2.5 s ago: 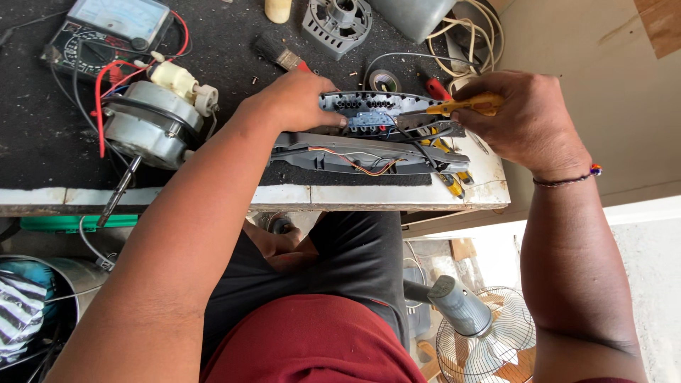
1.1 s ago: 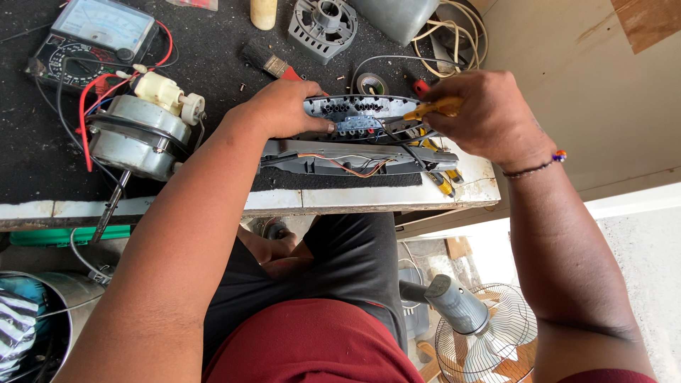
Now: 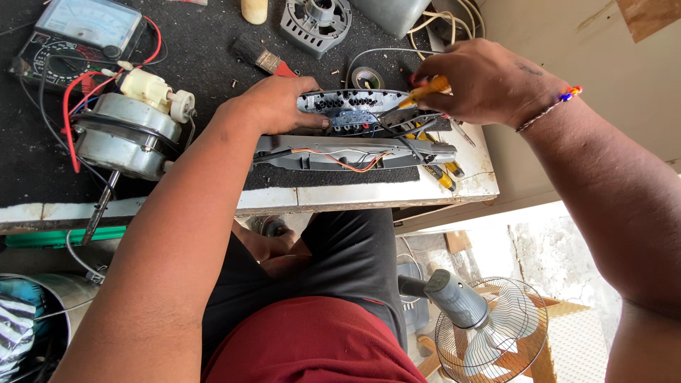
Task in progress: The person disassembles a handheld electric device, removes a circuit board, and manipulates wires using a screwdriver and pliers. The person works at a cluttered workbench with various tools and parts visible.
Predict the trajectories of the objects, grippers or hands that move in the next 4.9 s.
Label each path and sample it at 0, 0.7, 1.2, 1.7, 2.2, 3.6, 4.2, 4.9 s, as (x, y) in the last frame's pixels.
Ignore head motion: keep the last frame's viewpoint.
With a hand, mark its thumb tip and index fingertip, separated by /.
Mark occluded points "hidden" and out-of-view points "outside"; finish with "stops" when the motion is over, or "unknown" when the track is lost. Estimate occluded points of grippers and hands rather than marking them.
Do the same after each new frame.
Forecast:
yellow-handled screwdriver: (419, 94) (415, 102) (416, 96) (404, 94) (402, 106) (420, 87) (410, 73) (400, 73)
dark grey plastic cover panel: (367, 103) (367, 103) (367, 103) (367, 104) (367, 102) (370, 102) (372, 102) (345, 105)
left hand: (326, 126)/(316, 98) (327, 127)/(318, 100) (326, 126)/(316, 103) (327, 127)/(316, 102) (328, 125)/(315, 102) (329, 124)/(316, 99) (331, 100)/(317, 91) (247, 68)/(248, 55)
right hand: (418, 102)/(415, 83) (425, 87)/(462, 95) (421, 97)/(400, 100) (420, 93)/(394, 98) (409, 88)/(443, 98) (427, 91)/(408, 87) (408, 82)/(403, 65) (397, 84)/(398, 63)

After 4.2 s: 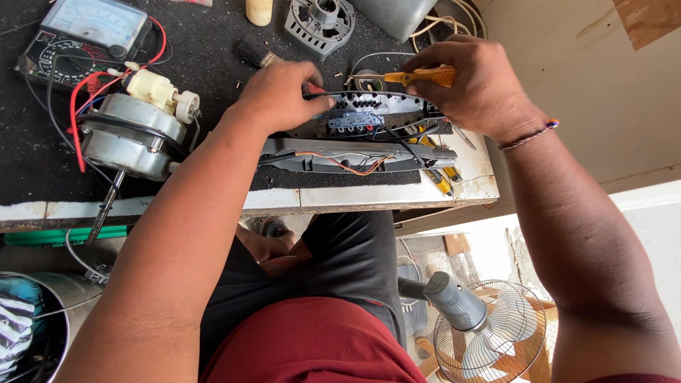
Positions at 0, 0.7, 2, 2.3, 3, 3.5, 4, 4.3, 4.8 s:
yellow-handled screwdriver: (413, 78) (403, 77) (453, 148) (449, 144) (469, 147) (467, 145) (459, 111) (475, 87) (495, 95)
blue push-button switch block: (355, 121) (355, 121) (366, 111) (366, 111) (377, 87) (385, 129) (394, 100) (421, 86) (450, 94)
dark grey plastic cover panel: (375, 105) (348, 108) (388, 108) (392, 113) (367, 113) (367, 113) (367, 113) (367, 113) (330, 115)
grey fan neck housing with red knob: (315, 154) (315, 154) (320, 157) (319, 157) (324, 155) (298, 151) (304, 149) stops
dark grey power cord: (388, 53) (388, 53) (388, 53) (388, 53) (388, 53) (388, 53) (388, 53) (434, 130) (433, 135)
left hand: (334, 103)/(320, 93) (251, 70)/(251, 57) (350, 115)/(346, 103) (346, 107)/(347, 98) (366, 86)/(375, 69) (365, 155)/(367, 156) (372, 121)/(373, 117) (401, 103)/(418, 76) (412, 148)/(407, 130)
right hand: (410, 86)/(406, 69) (400, 88)/(402, 68) (433, 161)/(438, 143) (431, 157)/(435, 140) (446, 156)/(450, 151) (435, 154)/(447, 149) (430, 129)/(448, 126) (433, 107)/(459, 103) (455, 109)/(477, 101)

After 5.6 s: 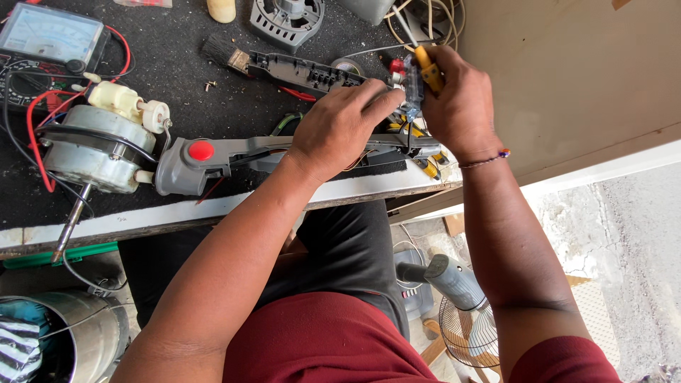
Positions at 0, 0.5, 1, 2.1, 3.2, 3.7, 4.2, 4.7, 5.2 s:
yellow-handled screwdriver: (422, 57) (403, 61) (456, 57) (412, 137) (364, 126) (340, 138) (415, 127) (409, 101) (373, 107)
blue push-button switch block: (409, 85) (380, 94) (369, 130) (260, 158) (260, 158) (260, 158) (266, 161) (282, 169) (268, 176)
dark grey plastic cover panel: (325, 77) (311, 65) (316, 65) (367, 91) (337, 87) stops
grey fan neck housing with red knob: (275, 153) (275, 153) (275, 153) (306, 155) (242, 147) (245, 152) (190, 153) (229, 151) (209, 154)
dark grey power cord: (409, 128) (399, 103) (383, 93) (382, 89) (336, 125) stops
left hand: (364, 108)/(397, 96) (381, 95)/(382, 84) (382, 96)/(376, 95) (372, 99)/(373, 77) (236, 136)/(230, 117) (255, 163)/(260, 110) (303, 183)/(291, 117) (320, 192)/(288, 130) (323, 204)/(293, 133)
right hand: (427, 82)/(421, 56) (395, 84)/(394, 70) (419, 79)/(440, 76) (379, 157)/(397, 145) (351, 140)/(358, 133) (328, 149)/(335, 139) (424, 135)/(404, 119) (412, 116)/(416, 91) (397, 114)/(396, 124)

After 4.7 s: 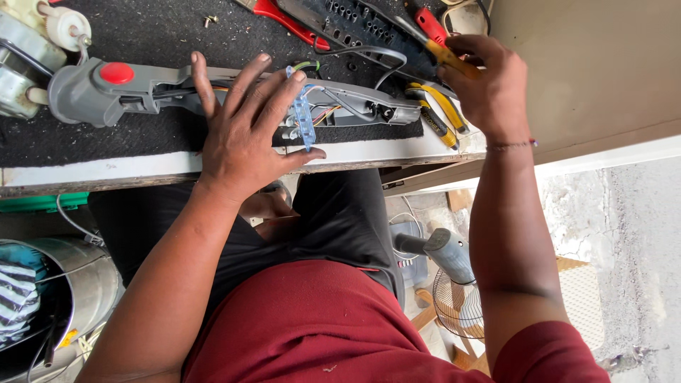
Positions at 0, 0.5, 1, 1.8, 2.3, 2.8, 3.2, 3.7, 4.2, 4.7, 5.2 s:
yellow-handled screwdriver: (442, 53) (405, 52) stops
blue push-button switch block: (302, 112) (288, 116) (297, 111) (368, 70) (379, 78) (312, 113) (306, 109) (302, 117) (290, 125) (281, 134) (281, 134)
grey fan neck housing with red knob: (234, 91) (215, 92) (220, 93) stops
bunch of thin coloured wires: (326, 113) (326, 113) (326, 113) (326, 113) (320, 126) (271, 122) (284, 123) (283, 124) (300, 133) (307, 139) (306, 142)
left hand: (332, 152)/(302, 77) (336, 165)/(307, 80) (337, 171)/(308, 75) (334, 141)/(329, 122) (310, 129)/(309, 135) (269, 135)/(258, 128) (280, 125)/(281, 124) (275, 125)/(275, 119) (292, 135)/(294, 125) (301, 146)/(309, 132) (300, 147)/(307, 139)
right hand: (440, 73)/(448, 44) (428, 67)/(425, 79) (314, 136)/(327, 111) (383, 94)/(381, 68) (389, 96)/(385, 71) (329, 126)/(340, 107) (328, 133)/(342, 125) (331, 137)/(341, 128) (317, 133)/(322, 135) (307, 148)/(311, 144) (309, 143)/(316, 139)

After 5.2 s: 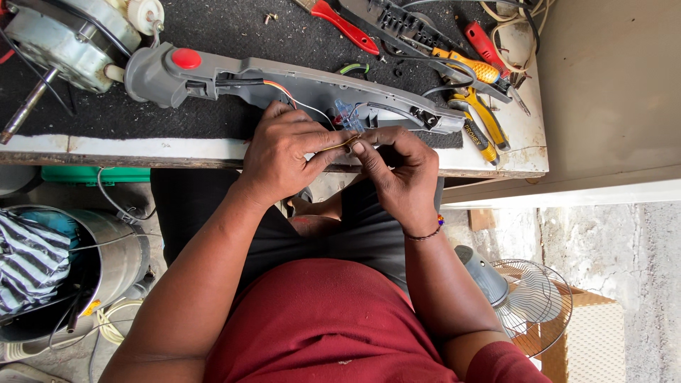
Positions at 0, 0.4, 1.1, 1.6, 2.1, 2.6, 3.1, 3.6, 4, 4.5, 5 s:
bunch of thin coloured wires: (350, 140) (347, 146) (348, 143) (349, 148) (340, 132) (315, 116) (342, 148) (295, 129) (293, 136) (306, 142) (294, 144)
left hand: (344, 145)/(353, 138) (349, 147)/(353, 142) (347, 147)/(348, 142) (348, 147)/(348, 145) (340, 138)/(339, 132) (310, 125)/(322, 114) (343, 157)/(335, 155) (226, 113)/(225, 103) (236, 136)/(233, 137) (332, 177)/(342, 165) (300, 167)/(294, 154)
right hand: (354, 142)/(362, 138) (366, 145)/(365, 145) (371, 157)/(380, 147) (369, 152)/(370, 159) (352, 155)/(355, 157) (360, 176)/(349, 170) (349, 161)/(357, 140) (344, 188)/(341, 186) (371, 177)/(361, 171) (359, 195)/(365, 188) (325, 196)/(334, 186)

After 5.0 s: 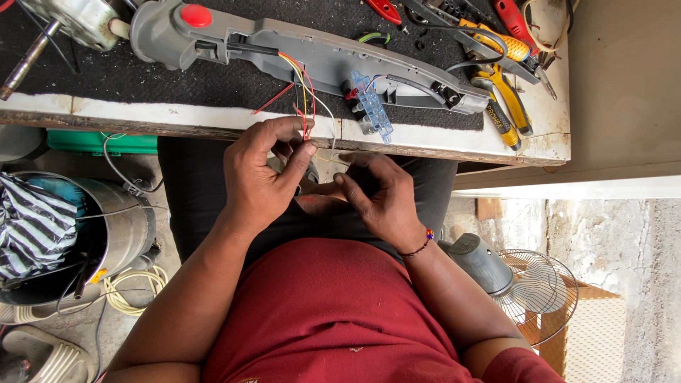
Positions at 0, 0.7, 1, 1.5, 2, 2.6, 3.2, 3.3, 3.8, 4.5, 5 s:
blue push-button switch block: (369, 106) (369, 106) (369, 106) (369, 106) (369, 106) (375, 117) (372, 123) (371, 123) (369, 118) (378, 146) (366, 137)
bunch of thin coloured wires: (308, 115) (306, 118) (308, 119) (309, 93) (331, 92) (301, 67) stops
left hand: (313, 140)/(308, 124) (324, 147)/(318, 141) (344, 185)/(320, 171) (352, 134)/(370, 128) (328, 101)/(337, 79) (350, 115)/(370, 89) (369, 129)/(371, 103) (368, 130)/(370, 103) (367, 126)/(372, 101) (348, 110)/(374, 95) (379, 98)/(382, 81)
right hand: (337, 172)/(347, 162) (319, 167)/(315, 162) (362, 155)/(361, 145) (381, 150)/(376, 136) (384, 141)/(407, 109) (386, 142)/(375, 130) (407, 104)/(416, 86) (390, 105)/(394, 96) (405, 101)/(404, 100) (395, 108)/(394, 109) (384, 97)/(381, 99)

